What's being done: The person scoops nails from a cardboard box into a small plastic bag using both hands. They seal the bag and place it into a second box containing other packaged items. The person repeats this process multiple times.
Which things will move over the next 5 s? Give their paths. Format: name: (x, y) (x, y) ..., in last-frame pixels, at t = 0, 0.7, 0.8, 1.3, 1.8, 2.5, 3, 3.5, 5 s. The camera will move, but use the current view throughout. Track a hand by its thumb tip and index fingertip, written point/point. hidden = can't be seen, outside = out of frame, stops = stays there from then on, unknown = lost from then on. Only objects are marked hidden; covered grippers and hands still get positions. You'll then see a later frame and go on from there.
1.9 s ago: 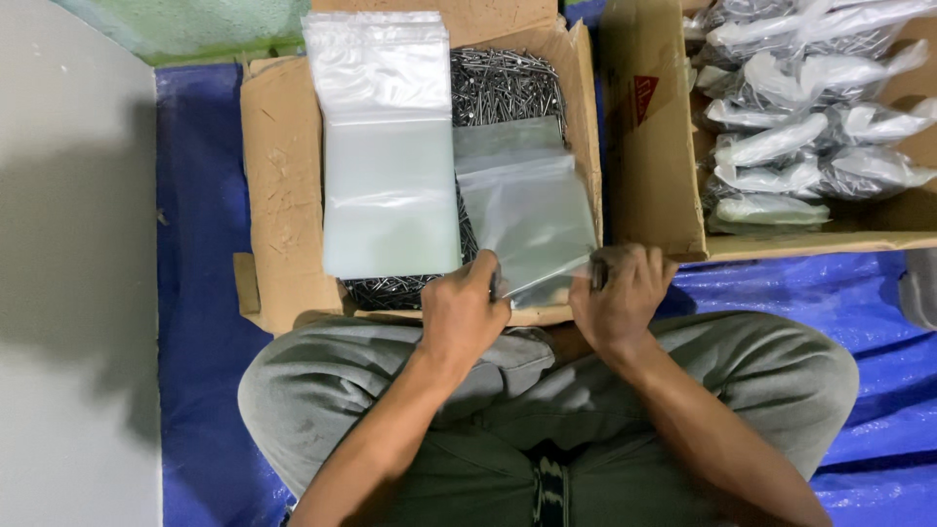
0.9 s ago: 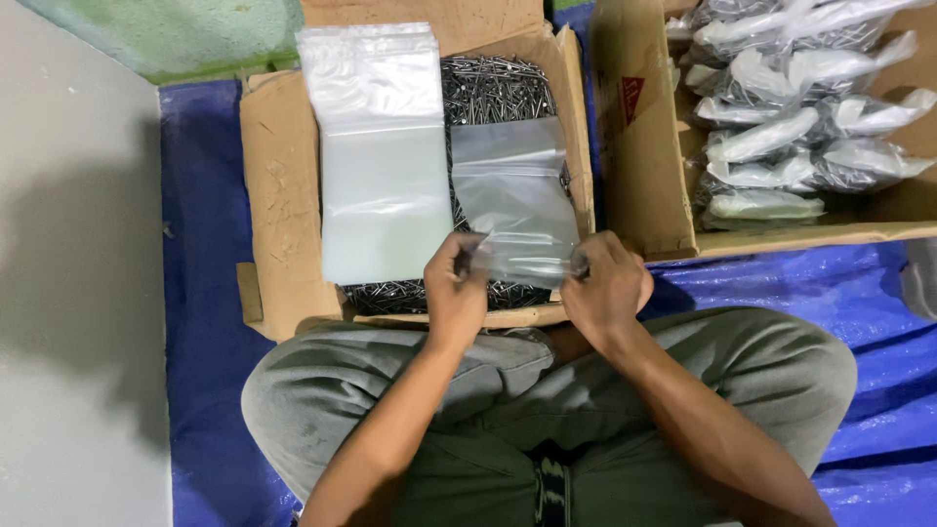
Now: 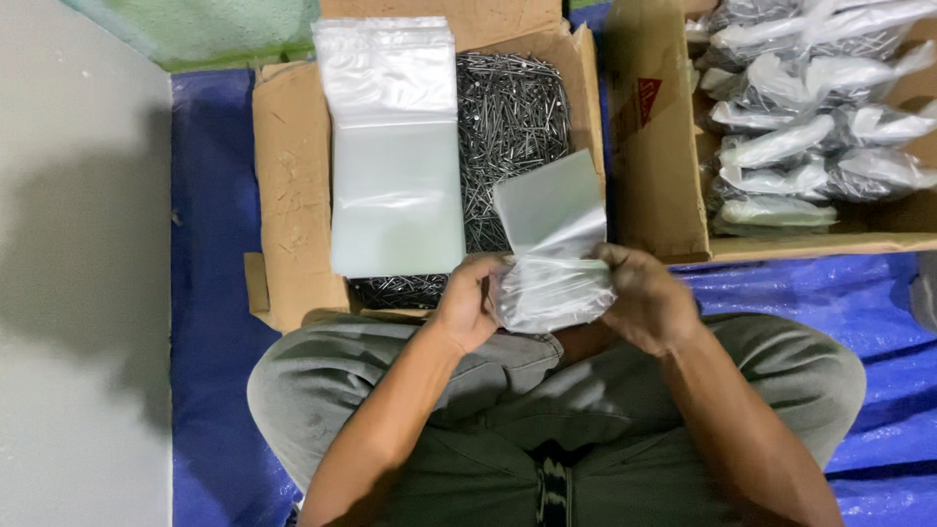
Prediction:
small clear plastic bag: (552, 252) (536, 222) (543, 221) (551, 231) (553, 222) (544, 247) (557, 241) (564, 211) (526, 233)
left hand: (511, 271)/(516, 266) (496, 248)/(513, 244) (491, 246)/(507, 240) (530, 270)/(532, 276) (547, 279)/(524, 257) (522, 265)/(530, 248) (531, 269)/(519, 272) (503, 246)/(514, 224) (514, 256)/(512, 250)
right hand: (606, 278)/(588, 269) (596, 260)/(586, 269) (612, 248)/(617, 258) (594, 270)/(593, 267) (596, 257)/(625, 235) (595, 242)/(595, 235) (565, 280)/(581, 273) (606, 252)/(600, 257) (551, 261)/(588, 242)

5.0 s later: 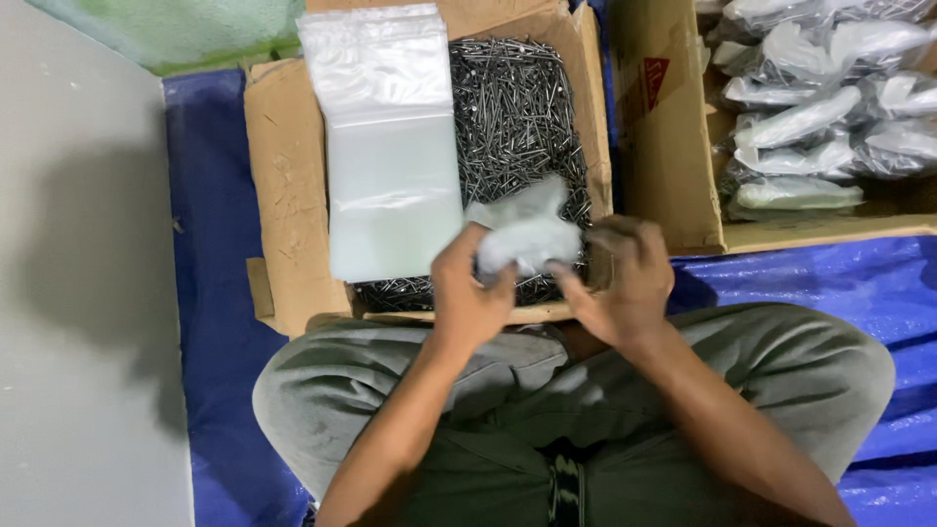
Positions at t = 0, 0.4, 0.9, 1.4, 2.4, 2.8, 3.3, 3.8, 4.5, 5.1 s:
small clear plastic bag: (524, 231) (552, 230) (565, 247) (534, 275) (549, 256) (551, 249) (559, 233) (539, 310) (549, 255) (540, 233)
left hand: (513, 257)/(510, 251) (491, 250)/(500, 243) (564, 324)/(528, 236) (507, 210)/(499, 216) (515, 245)/(515, 243) (525, 257)/(509, 246) (495, 245)/(507, 251) (548, 272)/(555, 272) (565, 315)/(514, 239) (492, 250)/(490, 228)
right hand: (553, 259)/(590, 239) (622, 228)/(633, 252) (637, 232)/(633, 239) (596, 258)/(598, 270) (603, 248)/(587, 240) (574, 261)/(593, 251) (617, 226)/(640, 247) (560, 278)/(584, 282) (591, 253)/(606, 256) (557, 280)/(602, 263)

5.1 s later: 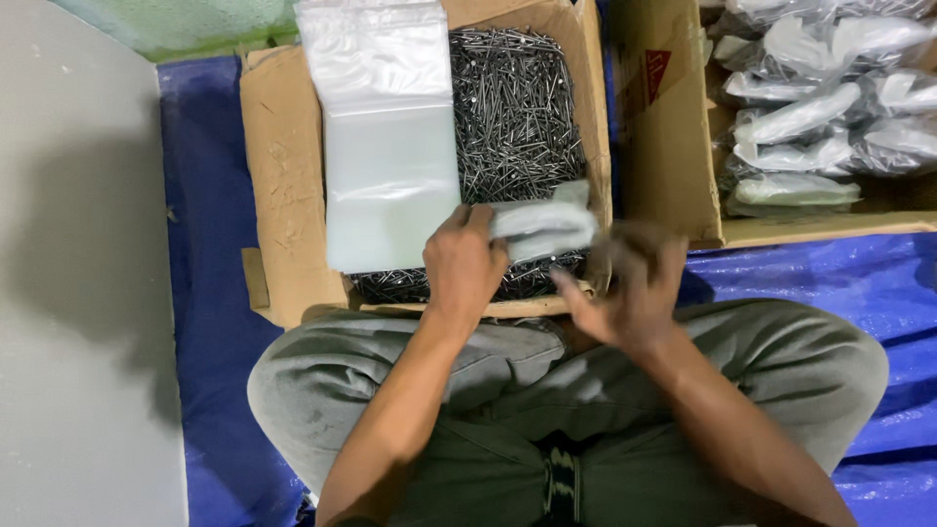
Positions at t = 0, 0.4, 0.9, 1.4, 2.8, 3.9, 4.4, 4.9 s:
small clear plastic bag: (542, 225) (551, 223) (543, 222) (561, 221) (519, 151) (514, 151) (522, 153) (531, 161)
left hand: (493, 241)/(491, 220) (508, 234)/(502, 216) (494, 234)/(494, 207) (519, 231)/(522, 213) (495, 196)/(488, 158) (483, 194)/(478, 155) (489, 199)/(491, 166) (498, 204)/(499, 171)
right hand: (558, 272)/(603, 255) (533, 259)/(536, 260) (539, 262)/(540, 259) (543, 267)/(551, 249) (558, 199)/(548, 190) (542, 209)/(542, 193) (549, 190)/(545, 187) (558, 169)/(560, 170)

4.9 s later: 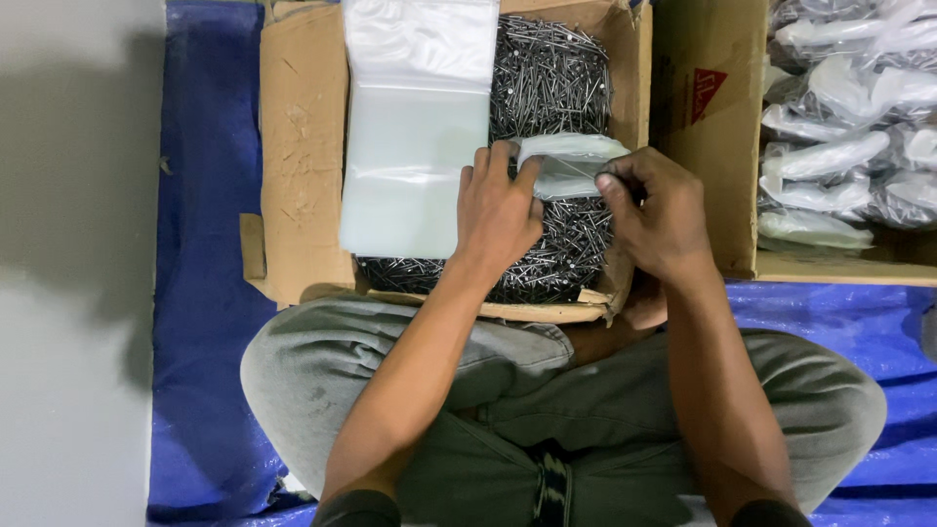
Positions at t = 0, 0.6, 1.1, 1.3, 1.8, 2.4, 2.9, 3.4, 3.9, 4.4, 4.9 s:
small clear plastic bag: (571, 164) (567, 169) (572, 162) (570, 160) (570, 161) (572, 168) (582, 174) (578, 165) (562, 144) (565, 162) (563, 195)
left hand: (529, 203)/(537, 169) (532, 206)/(539, 175) (527, 201)/(533, 164) (524, 200)/(531, 163) (524, 200)/(530, 165) (532, 205)/(540, 174) (540, 210)/(551, 180) (539, 207)/(543, 173) (538, 209)/(544, 167) (553, 169)/(532, 151) (523, 177)/(524, 162)
right hand: (605, 176)/(606, 179) (607, 163)/(605, 159) (574, 262)/(567, 255) (567, 296)/(572, 280) (603, 214)/(602, 211) (620, 156)/(612, 205) (628, 165)/(606, 190) (579, 193)/(587, 175) (577, 194)/(590, 147) (599, 166)/(597, 166) (596, 206)/(607, 192)

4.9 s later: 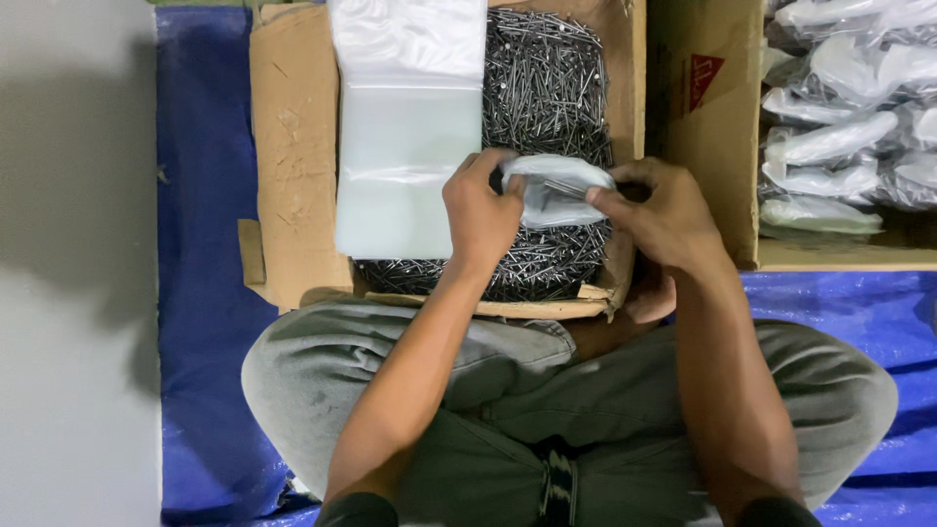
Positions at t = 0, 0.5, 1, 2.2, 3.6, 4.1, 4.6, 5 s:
small clear plastic bag: (558, 190) (571, 164) (568, 181) (571, 183) (559, 134) stops
left hand: (517, 174)/(516, 158) (531, 161)/(534, 157) (535, 188)/(515, 163) (532, 183)/(538, 167) (533, 205)/(541, 188) (535, 225)/(561, 189) (533, 212)/(565, 189) (540, 229)/(558, 221)
right hand: (591, 201)/(603, 186) (610, 174)/(607, 167) (630, 172)/(639, 164) (546, 258)/(543, 221) (618, 169)/(637, 132) (628, 170)/(629, 151) (622, 171)/(618, 163) (632, 172)/(626, 163)

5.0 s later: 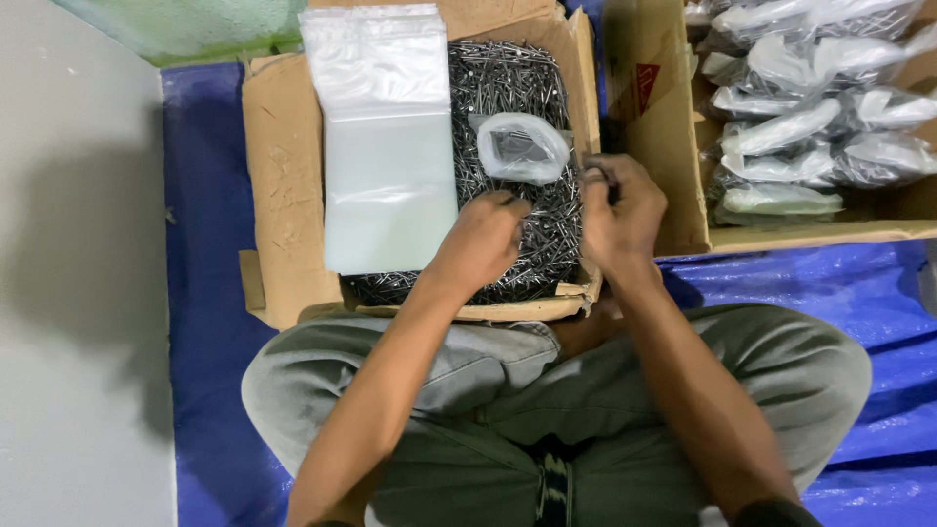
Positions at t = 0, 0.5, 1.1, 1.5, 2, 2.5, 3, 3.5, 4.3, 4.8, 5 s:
small clear plastic bag: (521, 148) (521, 148) (521, 148) (521, 148) (521, 148) (521, 148) (521, 148) (503, 154) (495, 153) (519, 153) (529, 124)
handful of metal nails: (518, 205) (543, 231) (519, 227) (517, 231) (508, 237) (502, 227) (507, 233) (500, 239) (488, 200) hidden hidden
left hand: (512, 233)/(528, 224) (547, 259)/(550, 206) (494, 195)/(526, 203) (498, 204)/(527, 206) (494, 208)/(515, 199) (471, 204)/(506, 195) (492, 210)/(514, 202) (472, 204)/(504, 190) (465, 198)/(464, 165) (486, 192)/(500, 176) (486, 169)/(493, 133)
right hand: (585, 172)/(579, 164) (553, 187)/(524, 202) (511, 225)/(508, 177) (522, 230)/(510, 204) (505, 230)/(498, 220) (517, 166)/(516, 158) (511, 225)/(513, 221) (526, 180)/(523, 162) (489, 219)/(495, 214) (562, 191)/(558, 180) (574, 149)/(580, 134)

